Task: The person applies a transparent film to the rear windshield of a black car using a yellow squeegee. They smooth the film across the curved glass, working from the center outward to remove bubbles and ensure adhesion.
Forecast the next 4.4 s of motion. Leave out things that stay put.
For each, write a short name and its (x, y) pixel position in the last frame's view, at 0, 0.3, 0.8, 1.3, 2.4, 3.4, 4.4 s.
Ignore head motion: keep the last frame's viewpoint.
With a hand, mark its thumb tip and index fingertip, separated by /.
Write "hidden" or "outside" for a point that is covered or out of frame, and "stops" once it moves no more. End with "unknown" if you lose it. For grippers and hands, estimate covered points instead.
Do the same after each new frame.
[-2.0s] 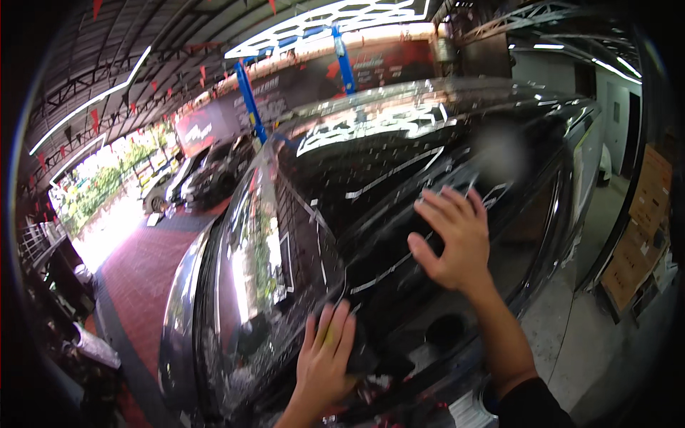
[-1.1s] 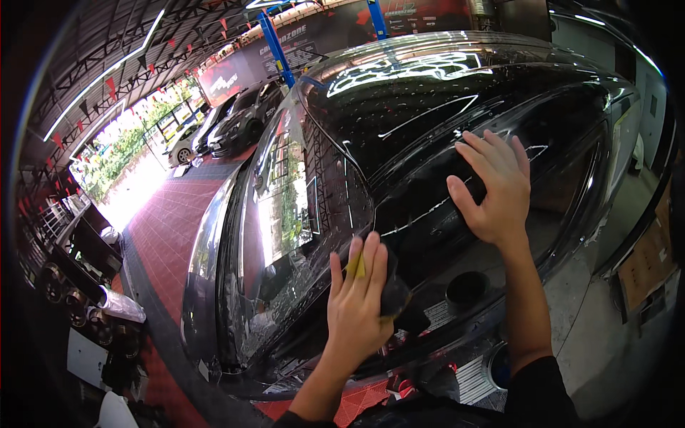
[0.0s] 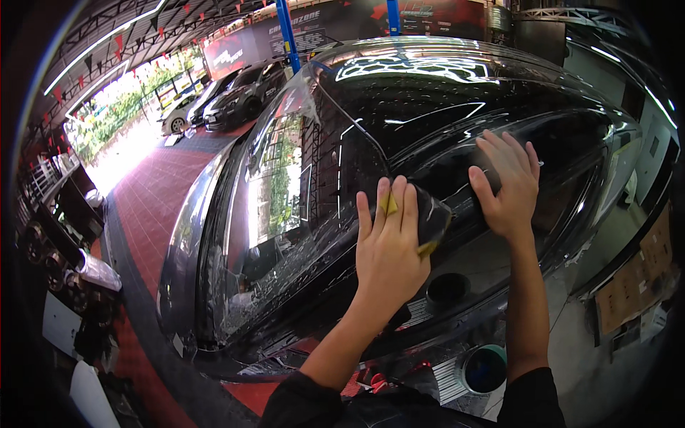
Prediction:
yellow and black squeegee: (422, 220) (411, 259) (384, 275) (325, 312) (411, 236) (343, 296) (378, 277)
left hand: (419, 243)/(408, 192) (414, 281)/(400, 226) (391, 294)/(384, 241) (351, 320)/(337, 274) (397, 271)/(426, 213) (362, 311)/(365, 263) (400, 304)/(393, 251)
right hand: (478, 169)/(487, 142) (485, 166)/(491, 138) (487, 165)/(491, 138) (487, 163)/(493, 138) (469, 166)/(484, 141) (476, 168)/(485, 146) (500, 156)/(498, 136)

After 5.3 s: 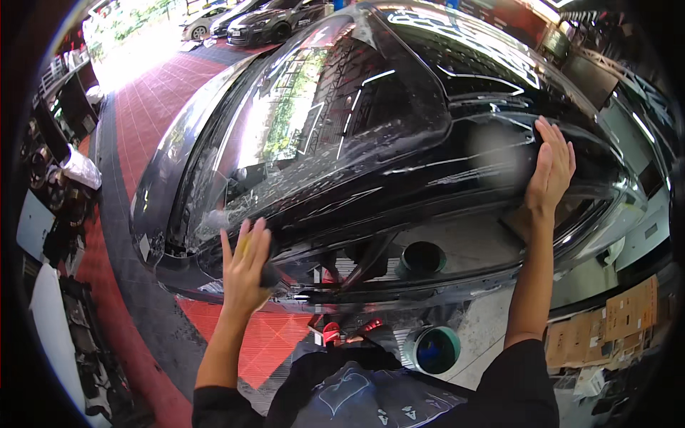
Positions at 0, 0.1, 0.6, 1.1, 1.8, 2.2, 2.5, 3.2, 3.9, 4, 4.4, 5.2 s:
yellow and black squeegee: (260, 263) (250, 295) (334, 307) (377, 304) (528, 241) (409, 222) (543, 182) (494, 214) (486, 218) (508, 207) (500, 221) (485, 200)
left hand: (277, 264)/(275, 228) (259, 290)/(243, 261) (321, 305)/(339, 296) (371, 302)/(376, 297) (382, 226)/(353, 167) (385, 236)/(350, 170) (385, 236)/(351, 171) (378, 239)/(341, 172) unknown
right hand: (546, 145)/(539, 120) (551, 146)/(546, 120) (342, 359)/(336, 299) (370, 313)/(360, 279) (514, 226)/(548, 195) (403, 235)/(420, 188) (521, 181)/(546, 156) (471, 207)/(495, 173) (471, 221)/(501, 183) (493, 208)/(536, 179) (489, 215)/(516, 177) (481, 201)/(450, 180)

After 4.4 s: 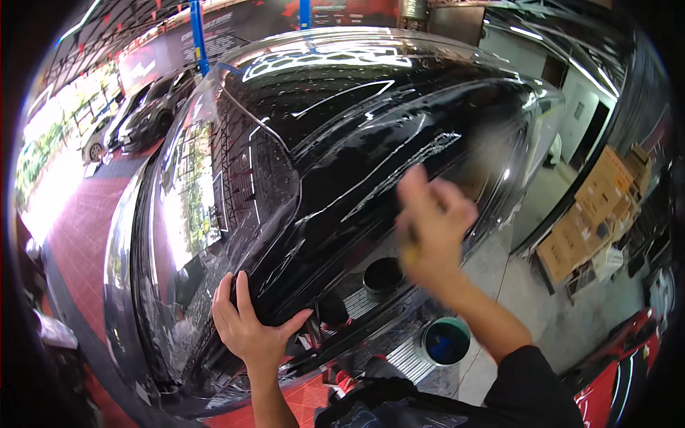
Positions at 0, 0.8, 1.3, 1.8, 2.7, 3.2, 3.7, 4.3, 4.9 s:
yellow and black squeegee: (413, 230) (381, 226) (293, 292) (270, 322) (264, 321) (246, 341) (237, 344) (231, 357) (265, 340)
left hand: (306, 307)/(236, 273) (228, 354)/(214, 349) (298, 380)/(300, 381) (344, 395)/(347, 394) (341, 407)/(347, 407) (350, 410)/(354, 406) (358, 427)/(362, 423) (316, 419)/(317, 418) (288, 411)/(287, 409)
right hand: (400, 229)/(406, 179) (379, 227)/(335, 226) (293, 283)/(255, 281) (272, 315)/(240, 315) (270, 320)/(239, 322) (251, 336)/(223, 343) (253, 338)/(218, 356) (241, 352)/(209, 358) (270, 329)/(229, 332)

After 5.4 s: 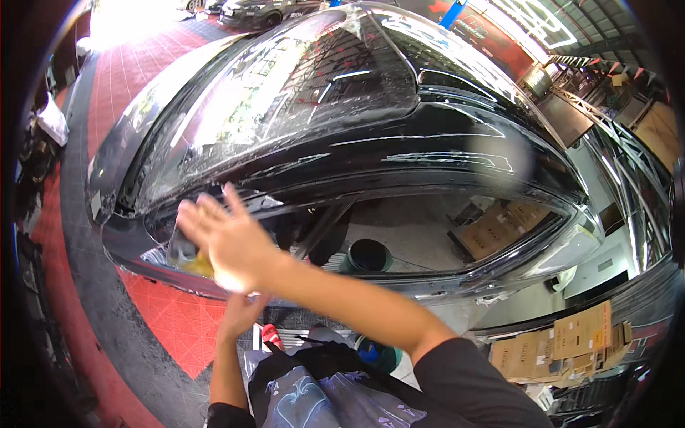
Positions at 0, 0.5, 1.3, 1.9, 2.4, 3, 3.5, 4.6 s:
yellow and black squeegee: (193, 246) (279, 268) (315, 258) (320, 275) (225, 207) (274, 192) (240, 194) (196, 213)
left hand: (268, 294)/(267, 281) (276, 268)/(277, 254) (312, 269)/(320, 245) (335, 284)/(341, 292) (246, 206)/(248, 222) (287, 202)/(251, 175) (252, 198)/(222, 194) (202, 207)/(190, 217)
right hand: (207, 261)/(186, 214) (290, 270)/(274, 260) (340, 266)/(332, 262) (337, 290)/(338, 291) (446, 189)/(451, 187) (443, 138)/(456, 118) (442, 121)/(454, 101) (424, 101)/(435, 95)

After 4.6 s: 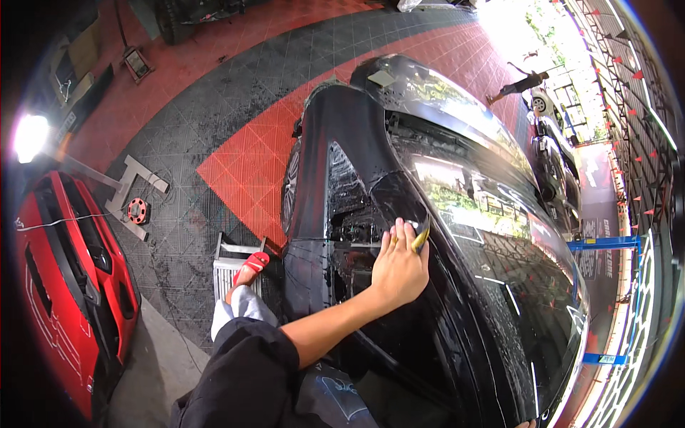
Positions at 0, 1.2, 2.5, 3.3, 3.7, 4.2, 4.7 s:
yellow and black squeegee: (413, 235) (406, 189) (399, 177) (400, 181) (398, 195) (400, 204) (412, 201)
left hand: (423, 245)/(405, 225) (417, 195)/(389, 189) (410, 188)/(388, 192) (409, 192)/(395, 184) (405, 209)/(395, 187) (407, 215)/(402, 189) (419, 214)/(413, 195)

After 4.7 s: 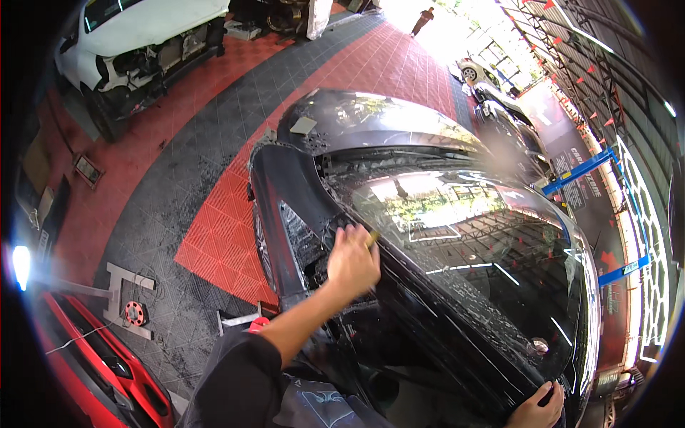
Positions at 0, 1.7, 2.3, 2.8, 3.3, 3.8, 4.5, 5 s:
yellow and black squeegee: (366, 238) (385, 262) (421, 309) (387, 259) (407, 295) (371, 238) (356, 230) (357, 228)
left hand: (376, 247)/(366, 232) (387, 271)/(379, 254) (421, 319)/(418, 291) (390, 273)/(377, 252) (403, 305)/(395, 273) (376, 253)/(368, 234) (356, 240)/(352, 221) (356, 237)/(350, 219)

